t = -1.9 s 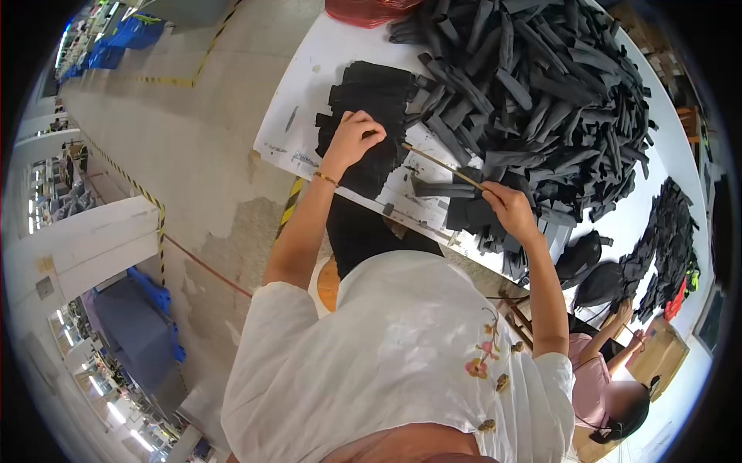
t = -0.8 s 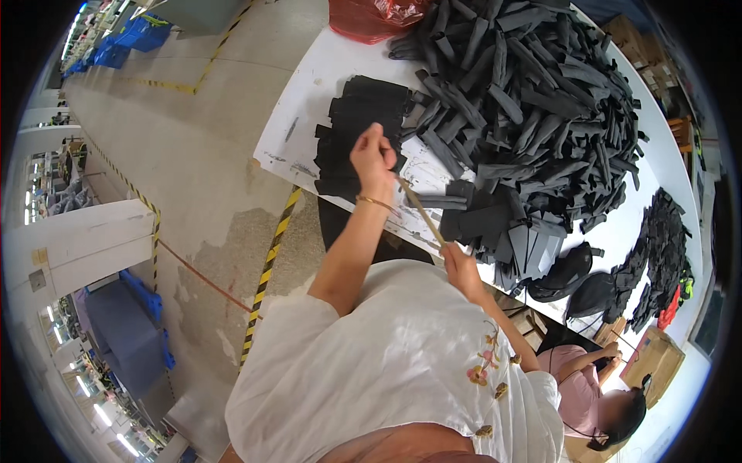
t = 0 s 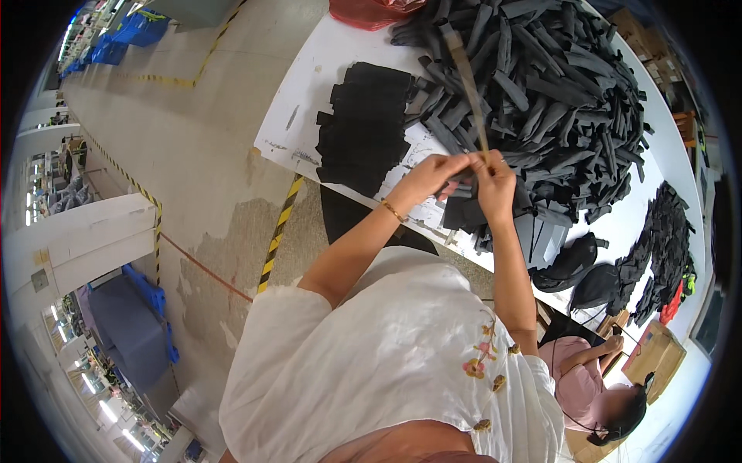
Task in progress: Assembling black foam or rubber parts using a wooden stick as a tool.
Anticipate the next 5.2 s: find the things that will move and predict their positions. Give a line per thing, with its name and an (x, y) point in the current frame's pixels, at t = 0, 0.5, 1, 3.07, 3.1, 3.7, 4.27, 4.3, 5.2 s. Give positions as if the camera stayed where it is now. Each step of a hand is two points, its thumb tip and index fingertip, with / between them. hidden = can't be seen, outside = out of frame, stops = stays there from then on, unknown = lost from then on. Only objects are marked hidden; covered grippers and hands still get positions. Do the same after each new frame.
wooden stick: (473, 97) (628, 61) (451, 169) (472, 115) (477, 110) (528, 73) (430, 189) (430, 189) (405, 185)
black fabric sleeve: (464, 176) (558, 90) hidden hidden hidden hidden hidden hidden hidden
black fabric sleeve: hidden hidden (380, 140) (464, 185) (464, 182) hidden hidden hidden hidden
black fabric sleeve: hidden hidden hidden hidden hidden (352, 176) (366, 175) (366, 175) (380, 160)
left hand: (463, 164)/(466, 181) (411, 174)/(409, 175) (381, 141)/(382, 137) (457, 171)/(451, 182) (462, 179)/(455, 194) (362, 170)/(355, 163) (365, 178)/(361, 173) (365, 178)/(361, 172) (374, 137)/(381, 144)
right hand: (468, 159)/(469, 160) (603, 63)/(599, 65) (492, 192)/(487, 186) (473, 165)/(472, 174) (475, 162)/(475, 170) (534, 116)/(530, 117) (475, 207)/(475, 202) (476, 208)/(475, 203) (421, 204)/(420, 202)

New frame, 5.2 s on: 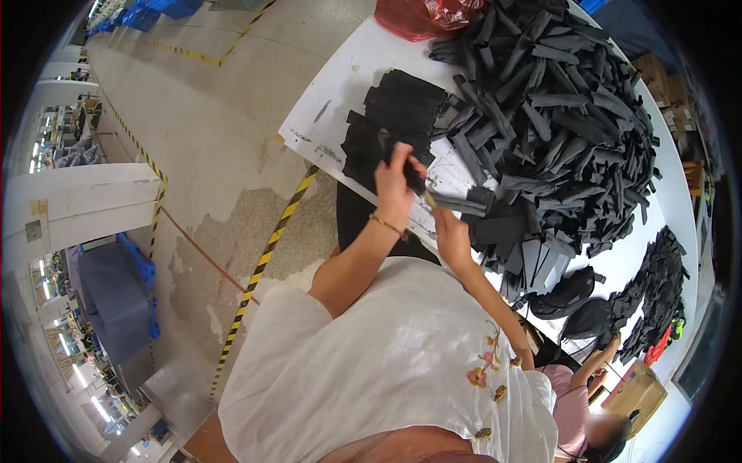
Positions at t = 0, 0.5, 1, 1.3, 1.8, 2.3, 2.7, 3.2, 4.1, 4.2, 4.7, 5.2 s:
wooden stick: (424, 194) (470, 204) (479, 143) (489, 143) (474, 142) (551, 132) (632, 146) (469, 206) (434, 214) (437, 218) (441, 219) (444, 215)
black fabric sleeve: (405, 167) (406, 169) (457, 206) (455, 202) (470, 201) (520, 181) hidden hidden hidden hidden hidden hidden
black fabric sleeve: hidden hidden hidden hidden hidden hidden (393, 178) (406, 178) (415, 174) (415, 176) (425, 172) (430, 167)
left hand: (403, 143)/(408, 151) (370, 109)/(381, 122) (454, 178)/(461, 191) (457, 180)/(458, 190) (466, 210)/(465, 212) (452, 227)/(455, 235) (404, 187)/(403, 184) (408, 188)/(407, 180) (414, 142)/(419, 145) (419, 147)/(423, 150) (421, 149)/(430, 161) (422, 142)/(434, 149)
right hand: (437, 215)/(437, 214) (472, 249)/(476, 246) (466, 189)/(464, 192) (475, 194)/(473, 191) (485, 193)/(489, 192) (557, 179)/(556, 174) (626, 168)/(631, 161) (508, 229)/(505, 218) (448, 239)/(445, 236) (454, 253)/(451, 249) (456, 255)/(451, 256) (458, 254)/(452, 260)

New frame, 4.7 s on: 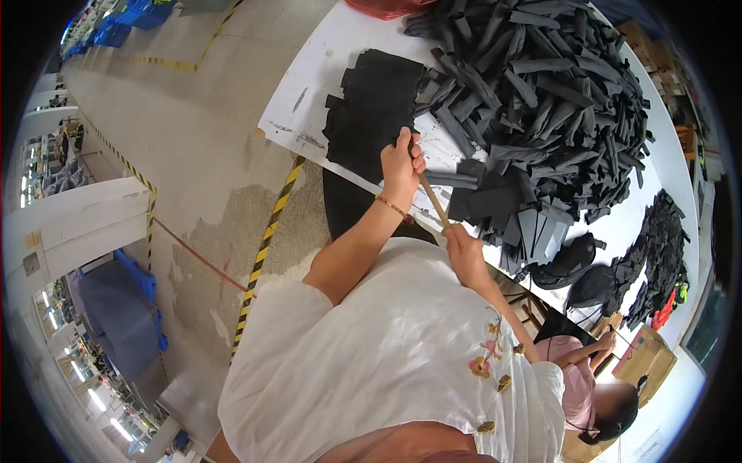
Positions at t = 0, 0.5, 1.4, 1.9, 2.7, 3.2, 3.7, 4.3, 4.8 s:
wooden stick: (431, 197) (435, 193) (434, 194) (446, 139) (625, 126) (455, 166) (446, 169) (410, 155) (427, 213)
black fabric sleeve: (410, 150) (416, 145) (416, 144) (420, 162) (553, 138) hidden hidden hidden hidden
black fabric sleeve: hidden hidden hidden hidden hidden (387, 125) (384, 133) (404, 149) (383, 148)
left hand: (404, 127)/(414, 139) (404, 121)/(417, 127) (414, 122)/(423, 137) (384, 112)/(397, 124) (442, 193)/(436, 199) (385, 129)/(384, 126) (380, 132)/(380, 128) (402, 132)/(409, 131) (374, 95)/(375, 104)
right hand: (451, 232)/(446, 234) (452, 231)/(447, 238) (454, 239)/(450, 242) (444, 200)/(450, 192) (601, 137)/(588, 144) (491, 196)/(488, 185) (478, 196)/(475, 186) (431, 181)/(428, 177) (454, 249)/(453, 254)

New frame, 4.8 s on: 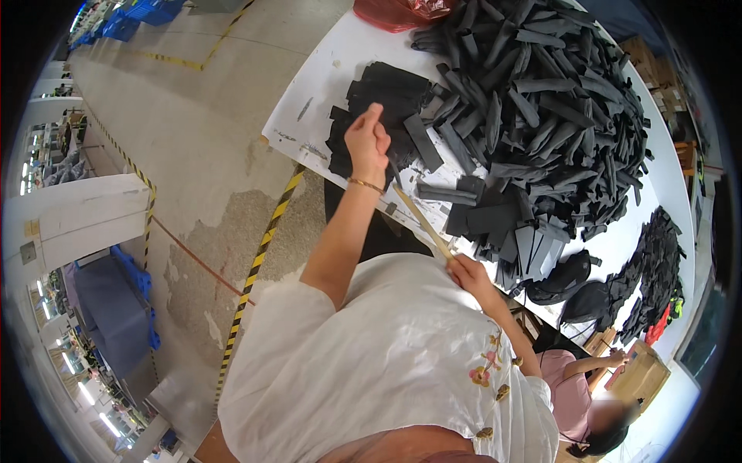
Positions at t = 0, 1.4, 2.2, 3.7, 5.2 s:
wooden stick: (427, 227) (591, 142) (471, 192) (558, 162) (460, 175)
black fabric sleeve: (423, 142) (422, 142) (442, 163) hidden hidden
left hand: (379, 107)/(380, 116) (421, 162)/(425, 159) (438, 163)/(437, 158) (426, 155)/(427, 159) (396, 136)/(396, 134)
right hand: (452, 263)/(450, 268) (581, 179)/(588, 175) (496, 223)/(497, 211) (536, 191)/(540, 190) (487, 204)/(487, 196)

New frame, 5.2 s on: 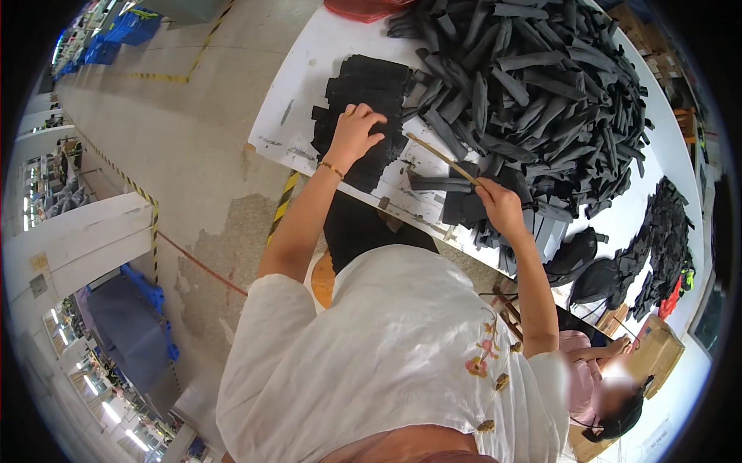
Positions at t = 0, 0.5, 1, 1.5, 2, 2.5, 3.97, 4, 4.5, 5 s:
wooden stick: (449, 162) (435, 165) (410, 159) (440, 217) (467, 125) (473, 125) (432, 163) (433, 162) (394, 154) (432, 189)
black fabric sleeve: (378, 131) (384, 135) (407, 155) (396, 158) (423, 163) (464, 174) hidden hidden hidden hidden
black fabric sleeve: hidden hidden hidden hidden hidden hidden (372, 135) (373, 134) (391, 151) (305, 90)
left hand: (379, 130)/(379, 127) (384, 138)/(385, 134) (403, 136)/(409, 137) (384, 115)/(391, 120) (402, 127)/(404, 132) (468, 176)/(467, 181) (373, 138)/(374, 132) (374, 138)/(375, 133) (381, 136)/(396, 140) (292, 76)/(307, 77)
right hand: (480, 189)/(480, 181) (463, 186)/(462, 177) (430, 185)/(431, 184) (462, 256)/(466, 255) (446, 175)/(449, 172) (475, 168)/(475, 166) (469, 181)/(470, 175) (468, 181)/(469, 174) (419, 182)/(418, 169) (458, 228)/(457, 225)

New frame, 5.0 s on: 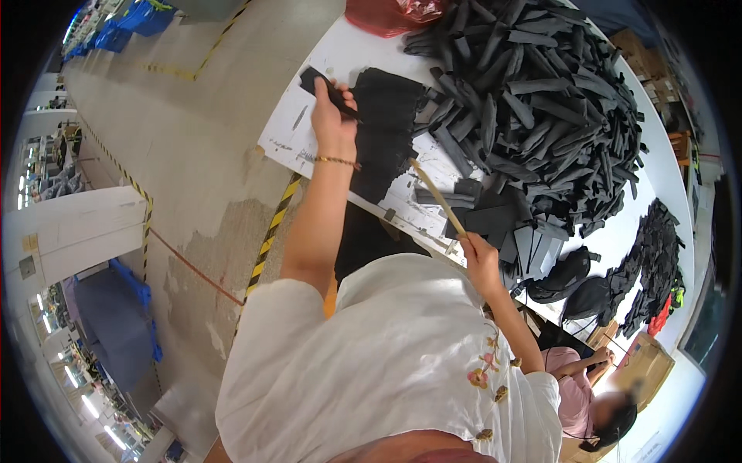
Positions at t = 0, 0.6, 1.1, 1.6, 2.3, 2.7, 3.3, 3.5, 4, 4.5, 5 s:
wooden stick: (442, 203) (433, 180) (416, 144) (443, 228) (467, 130) (657, 182) (454, 179) (445, 176) (407, 163) (428, 204) (485, 153)
black fabric sleeve: (329, 94) (375, 118) (416, 143) (406, 152) (464, 181) (581, 168) hidden hidden hidden hidden hidden
black fabric sleeve: hidden hidden hidden hidden hidden hidden (384, 153) (381, 151) (398, 152) (399, 159) (440, 178)
left hand: (318, 79)/(332, 82) (359, 100)/(373, 103) (412, 121)/(418, 135) (389, 104)/(393, 118) (469, 180)/(464, 190) (466, 217)/(460, 230) (377, 154)/(377, 150) (379, 154)/(378, 148) (381, 135)/(376, 117) (390, 121)/(390, 130) (418, 129)/(418, 140)
right hand: (464, 241)/(462, 239) (458, 219)/(457, 216) (427, 189)/(429, 191) (463, 273)/(468, 276) (477, 176)/(476, 179) (613, 166)/(610, 168) (492, 203)/(492, 192) (484, 198)/(483, 188) (431, 196)/(428, 186) (444, 231)/(445, 230) (454, 187)/(457, 184)

